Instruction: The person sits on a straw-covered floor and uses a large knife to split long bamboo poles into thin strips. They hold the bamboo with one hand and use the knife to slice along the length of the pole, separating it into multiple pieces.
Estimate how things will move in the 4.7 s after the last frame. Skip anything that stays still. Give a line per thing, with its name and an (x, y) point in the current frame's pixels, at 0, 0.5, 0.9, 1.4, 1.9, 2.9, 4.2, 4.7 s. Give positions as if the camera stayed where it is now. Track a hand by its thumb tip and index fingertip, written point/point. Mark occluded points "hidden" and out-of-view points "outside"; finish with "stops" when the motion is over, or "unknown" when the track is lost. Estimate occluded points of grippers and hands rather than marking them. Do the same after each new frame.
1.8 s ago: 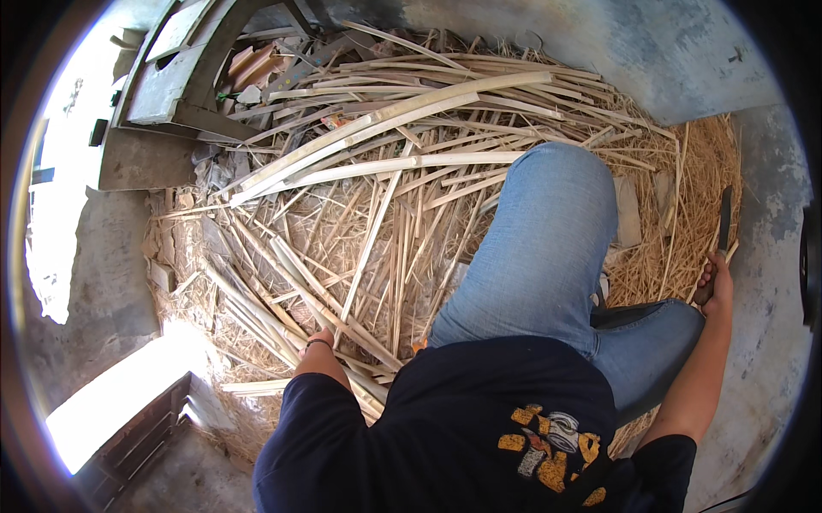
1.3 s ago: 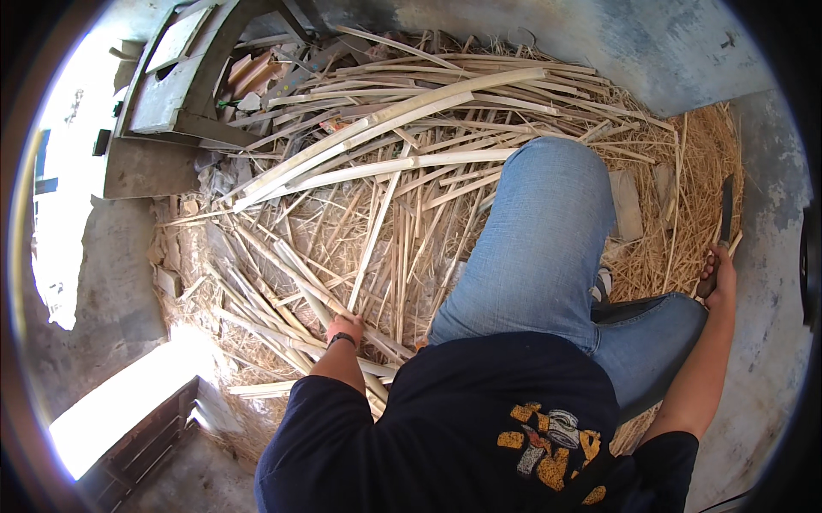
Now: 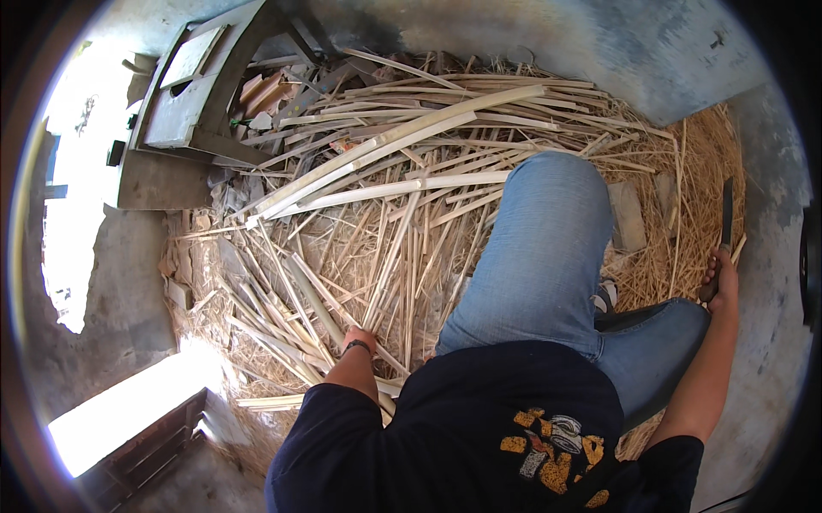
large knife with wooden handle: (726, 240) (725, 236) (730, 248) (737, 260) (775, 250) (768, 270) (739, 231) (699, 206)
long bamboo strip: hidden (329, 365) (282, 377) (223, 252) outside (772, 133) (737, 122) (742, 127)
left hand: (371, 330)/(357, 331) (345, 321)/(340, 326) (314, 336)/(315, 344) (251, 282)/(264, 286) outside (779, 140)/(768, 130) unknown
right hand: (719, 249)/(713, 250) (718, 245)/(713, 249) (719, 253)/(716, 256) (725, 264)/(722, 269) (757, 256)/(754, 251) (754, 275)/(751, 271) (726, 253)/(724, 244) (691, 244)/(692, 237)

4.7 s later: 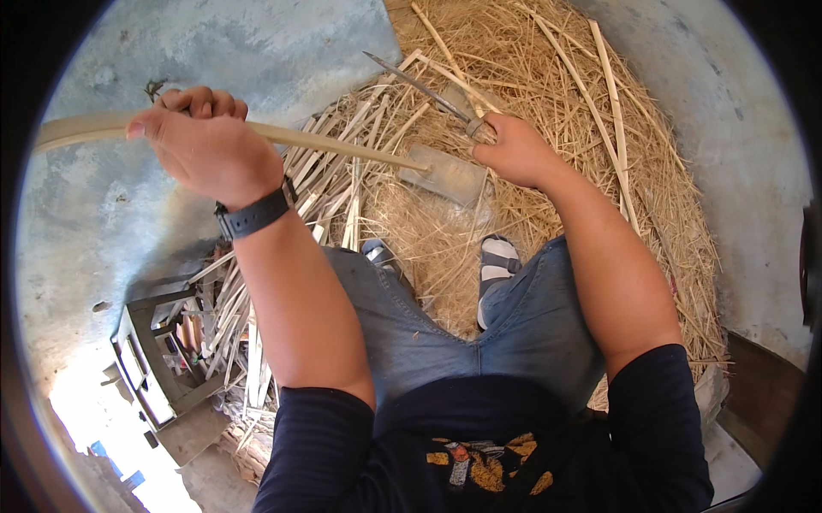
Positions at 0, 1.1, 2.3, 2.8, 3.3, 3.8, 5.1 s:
large knife with wooden handle: (443, 104) (443, 199) (425, 184) (418, 178) (416, 172) (388, 172) (347, 169)
long bamboo strip: (205, 126) (209, 154) (219, 135) (217, 134) (218, 142) (221, 144) (235, 144)
left hand: (124, 136)/(192, 99) (129, 169)/(171, 139) (108, 152)/(168, 127) (105, 157)/(165, 132) (107, 163)/(165, 141) (116, 166)/(162, 134) (116, 172)/(159, 132)
right hand: (475, 149)/(480, 134) (444, 236)/(455, 223) (420, 218)/(428, 206) (413, 211)/(419, 199) (411, 210)/(417, 198) (387, 222)/(394, 207) (376, 218)/(380, 199)

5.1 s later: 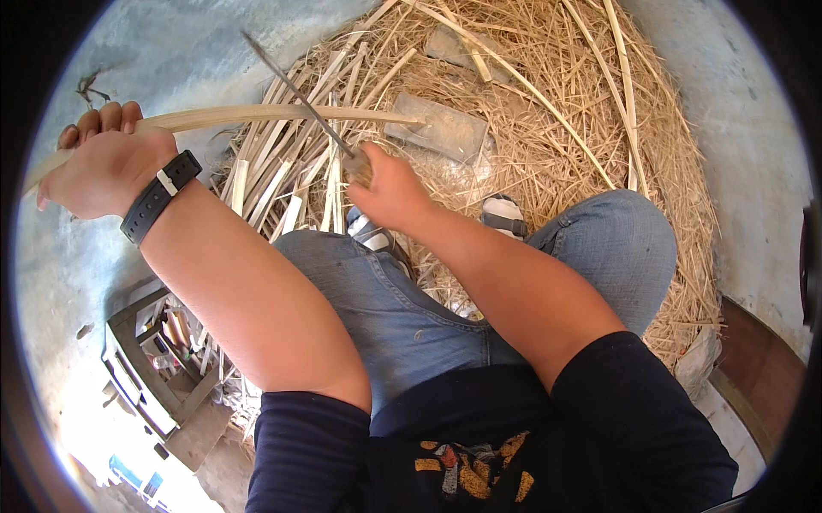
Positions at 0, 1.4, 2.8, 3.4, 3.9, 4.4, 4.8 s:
large knife with wooden handle: (327, 130) (373, 37) hidden hidden hidden (373, 23) (317, 100)
long bamboo strip: (180, 121) (93, 215) hidden (596, 34) (304, 14) (250, 57) (262, 56)
left hand: (44, 204)/(83, 133) (53, 343)/(43, 313) (683, 78)/(605, 5) (470, 88)/(446, 84) (212, 147)/(201, 152) (182, 224)/(172, 227) (195, 233)/(180, 232)
right hand: (367, 186)/(370, 161) (475, 104)/(473, 65) unknown

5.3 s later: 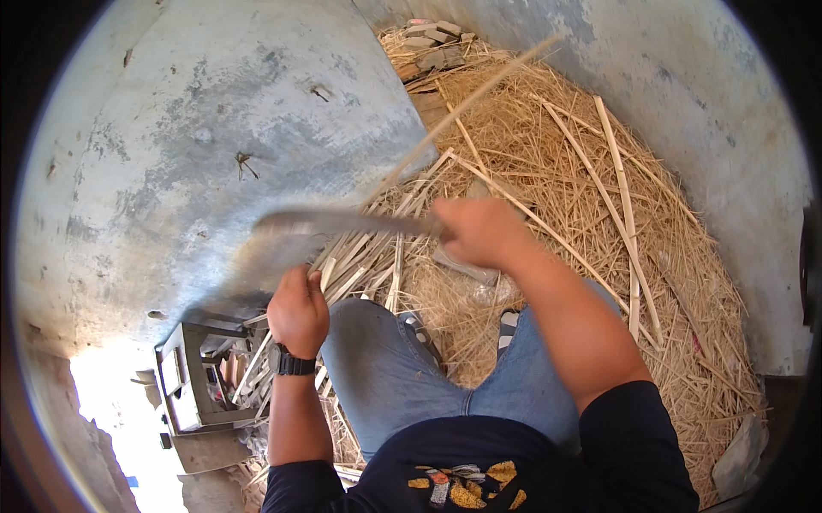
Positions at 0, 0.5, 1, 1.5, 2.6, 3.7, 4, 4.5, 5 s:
large knife with wooden handle: (379, 223) (367, 257) (372, 242) (409, 192) (404, 192) (371, 237) (399, 164) (386, 203) (374, 243)
long bamboo strip: (360, 209) (367, 220) (361, 226) (360, 225) (359, 239) (371, 227) (365, 223) (372, 228) (376, 231)
left hand: (311, 275)/(305, 274) (309, 284)/(304, 281) (310, 283)/(305, 284) (306, 286)/(301, 283) (311, 291)/(305, 295) (327, 297)/(314, 308) (325, 294)/(315, 308) (334, 295)/(320, 307) (328, 300)/(313, 312)
right hand: (449, 231)/(450, 212) (439, 252)/(439, 235) (446, 251)/(448, 232) (462, 227)/(465, 212) (461, 229)/(461, 215) (447, 249)/(447, 235) (452, 217)/(455, 206) (447, 237)/(450, 219) (444, 248)/(444, 229)

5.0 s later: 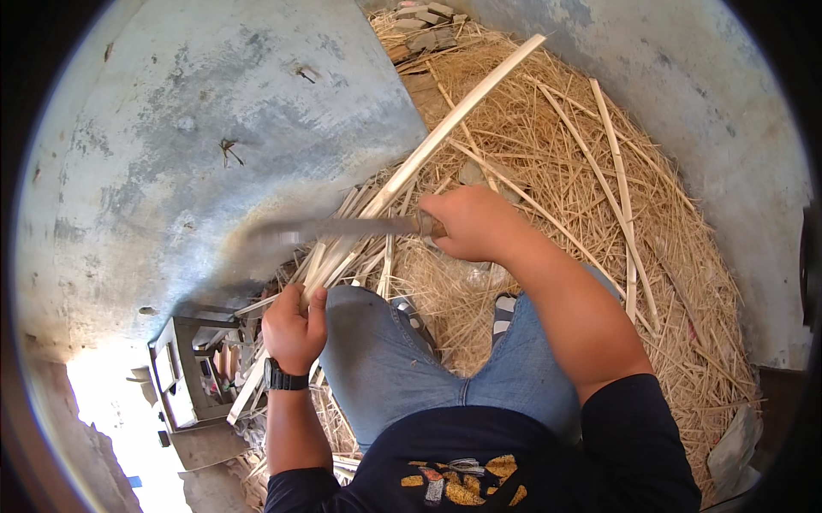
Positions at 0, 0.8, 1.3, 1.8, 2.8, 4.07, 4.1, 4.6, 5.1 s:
large knife with wooden handle: (366, 227) (442, 107) (406, 153) (418, 141) (414, 144) (440, 105) (439, 112) (463, 113) (439, 103)
long bamboo strip: (369, 214) (350, 212) (353, 215) (345, 232) (345, 215) (346, 230) (348, 228) (334, 238) (319, 222)
left hand: (319, 288)/(304, 301) (303, 303)/(292, 323) (304, 297)/(293, 313) (298, 306)/(288, 317) (284, 331)/(278, 340) (274, 340)/(267, 331) (269, 339)/(266, 330) (257, 338)/(247, 331) (254, 338)/(242, 329)
right hand: (440, 231)/(440, 211) (475, 168)/(477, 151) (462, 197)/(460, 185) (467, 192)/(465, 179) (464, 188)/(467, 177) (482, 176)/(481, 164) (479, 179)/(478, 166) (480, 169)/(484, 158) (474, 172)/(476, 161)

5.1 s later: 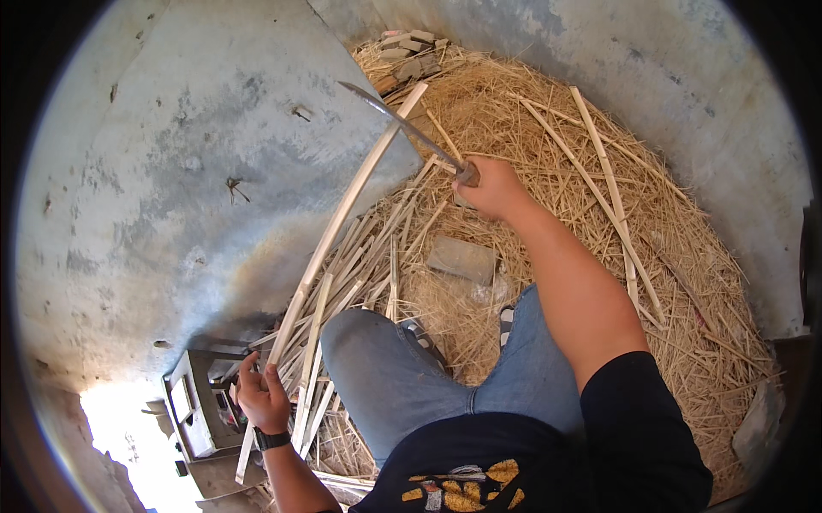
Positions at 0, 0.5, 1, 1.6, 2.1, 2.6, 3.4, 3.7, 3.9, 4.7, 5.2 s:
large knife with wooden handle: (417, 133) (423, 143) (386, 201) (421, 150) (400, 170) (376, 222) (368, 243) (390, 157) (364, 234) (377, 189) (385, 167)
long bamboo strip: (320, 254) (323, 259) (329, 249) (353, 278) (341, 263) (334, 243) (349, 278) (341, 274) (339, 269) (325, 263) (323, 265)
left hand: (268, 365)/(255, 357) (272, 362)/(264, 355) (297, 366)/(291, 365) (314, 369)/(293, 374) (308, 364)/(288, 376) (296, 349)/(281, 351) (312, 348)/(284, 339) (294, 347)/(280, 352) (294, 346)/(280, 355) (283, 347)/(268, 357) (286, 348)/(275, 359)
right hand: (456, 193)/(458, 183) (451, 198)/(451, 185) (443, 220)/(443, 207) (450, 204)/(456, 193) (448, 212)/(453, 198) (442, 231)/(443, 217) (431, 252)/(431, 232) (443, 210)/(451, 197) (429, 249)/(432, 229) (444, 224)/(445, 213) (441, 208)/(443, 197)

